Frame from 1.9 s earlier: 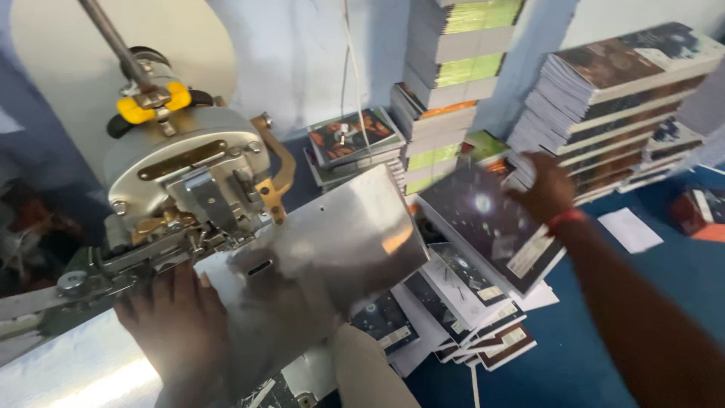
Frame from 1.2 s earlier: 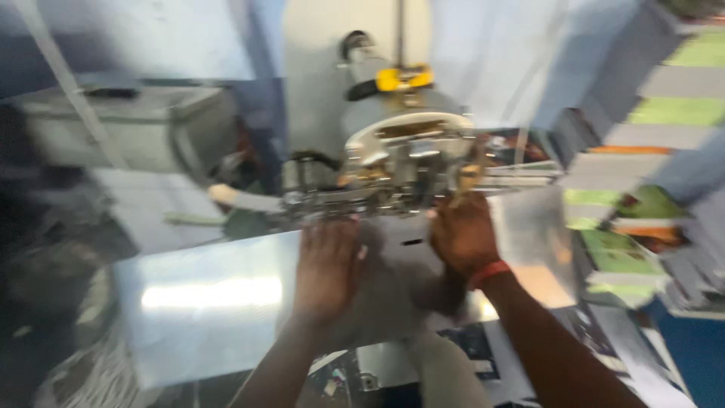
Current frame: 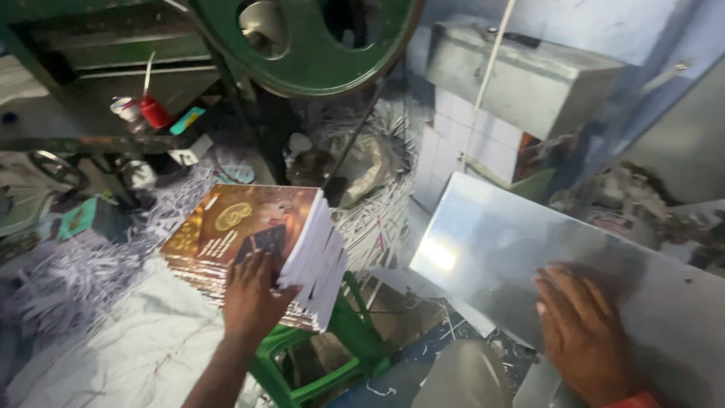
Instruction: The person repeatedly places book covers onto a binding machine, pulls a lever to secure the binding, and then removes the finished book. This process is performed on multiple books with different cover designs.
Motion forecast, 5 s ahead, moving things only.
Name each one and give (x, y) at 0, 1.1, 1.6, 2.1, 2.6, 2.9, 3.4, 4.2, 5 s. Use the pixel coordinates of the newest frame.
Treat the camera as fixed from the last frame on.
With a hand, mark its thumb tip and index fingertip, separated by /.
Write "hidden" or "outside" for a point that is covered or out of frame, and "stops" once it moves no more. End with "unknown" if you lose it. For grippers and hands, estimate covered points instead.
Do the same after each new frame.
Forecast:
brown and gold notebook: (244, 227) (374, 295) (508, 307) (500, 291) (384, 193) (439, 177) (514, 278) (510, 267) (593, 310)
left hand: (299, 286)/(274, 262) (357, 283)/(345, 244) (468, 293)/(468, 265) (386, 278)/(391, 267) (296, 204)/(299, 195) (350, 175)/(344, 167) (448, 171)/(449, 173) (456, 174)/(447, 167) (517, 198)/(509, 192)
right hand: (540, 304)/(539, 276) (450, 316)/(448, 298) (596, 359)/(594, 335) (603, 350)/(601, 321) (506, 316)/(521, 254) (535, 260)/(524, 263) (631, 249)/(630, 241) (645, 279)/(666, 256) outside

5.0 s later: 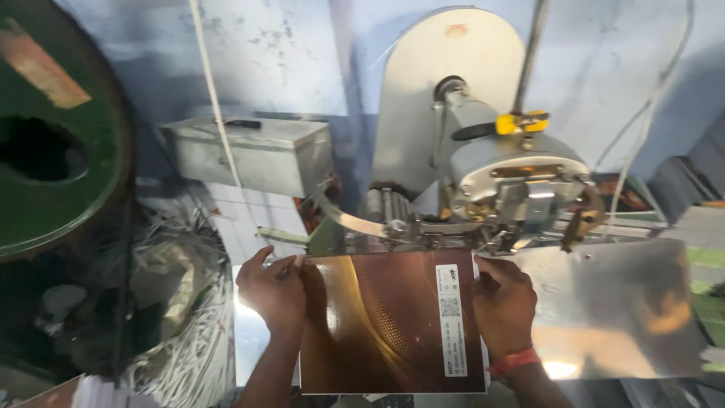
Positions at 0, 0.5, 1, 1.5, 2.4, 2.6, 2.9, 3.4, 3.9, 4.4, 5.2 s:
brown and gold notebook: (391, 323) (437, 321) (439, 318) (438, 323) (447, 318) (482, 322) (500, 321) (519, 320) (551, 322) (656, 307) outside
left hand: (298, 261)/(289, 259) (334, 268)/(328, 259) (334, 275)/(332, 258) (343, 260)/(340, 250) (354, 256)/(356, 244) (383, 256)/(386, 248) (401, 258)/(401, 250) (418, 262)/(422, 252) (445, 262)/(447, 253) (447, 282)/(440, 251) (438, 286)/(435, 255)
right hand: (481, 281)/(476, 257) (528, 266)/(526, 252) (521, 243)/(516, 233) (522, 248)/(517, 239) (532, 244)/(532, 238) (565, 245)/(559, 239) (584, 245)/(579, 238) (602, 243)/(597, 235) (628, 247)/(614, 236) (652, 255)/(659, 248) (684, 283)/(692, 273)

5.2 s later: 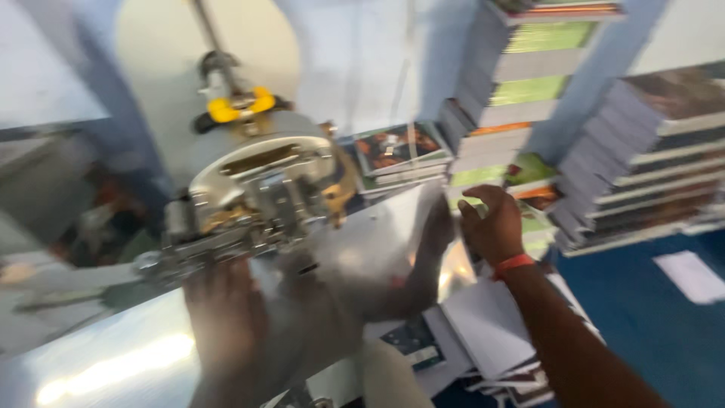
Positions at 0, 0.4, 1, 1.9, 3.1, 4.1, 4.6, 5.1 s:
brown and gold notebook: hidden hidden outside outside outside outside (89, 404) (99, 397)
left hand: (254, 289)/(241, 258) (253, 308)/(239, 272) outside outside outside outside outside outside
right hand: (460, 210)/(465, 199) (315, 253)/(314, 239) (290, 280)/(286, 256) outside outside outside (158, 288)/(163, 285) (206, 286)/(211, 270)

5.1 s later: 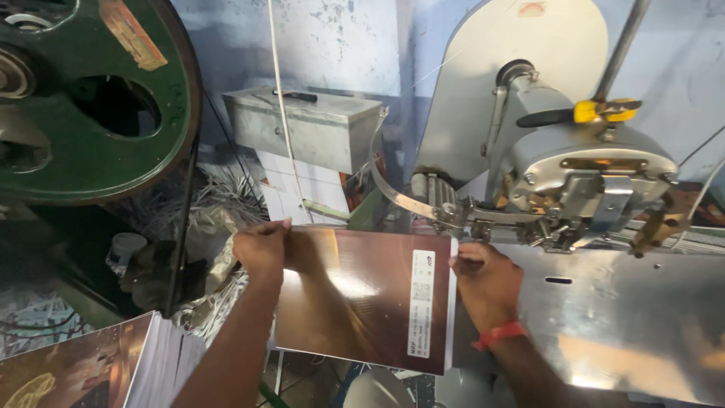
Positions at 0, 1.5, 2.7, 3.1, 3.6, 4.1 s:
brown and gold notebook: (362, 297) (406, 305) (463, 307) (465, 307) (468, 310) (470, 314)
left hand: (287, 222)/(279, 224) (324, 249)/(315, 232) (372, 259)/(365, 235) (378, 259)/(370, 230) (371, 236)/(371, 232) (375, 242)/(375, 232)
right hand: (451, 259)/(457, 248) (504, 276)/(504, 245) (571, 263)/(582, 251) (575, 260)/(581, 242) (560, 251)/(561, 242) (561, 249)/(563, 240)

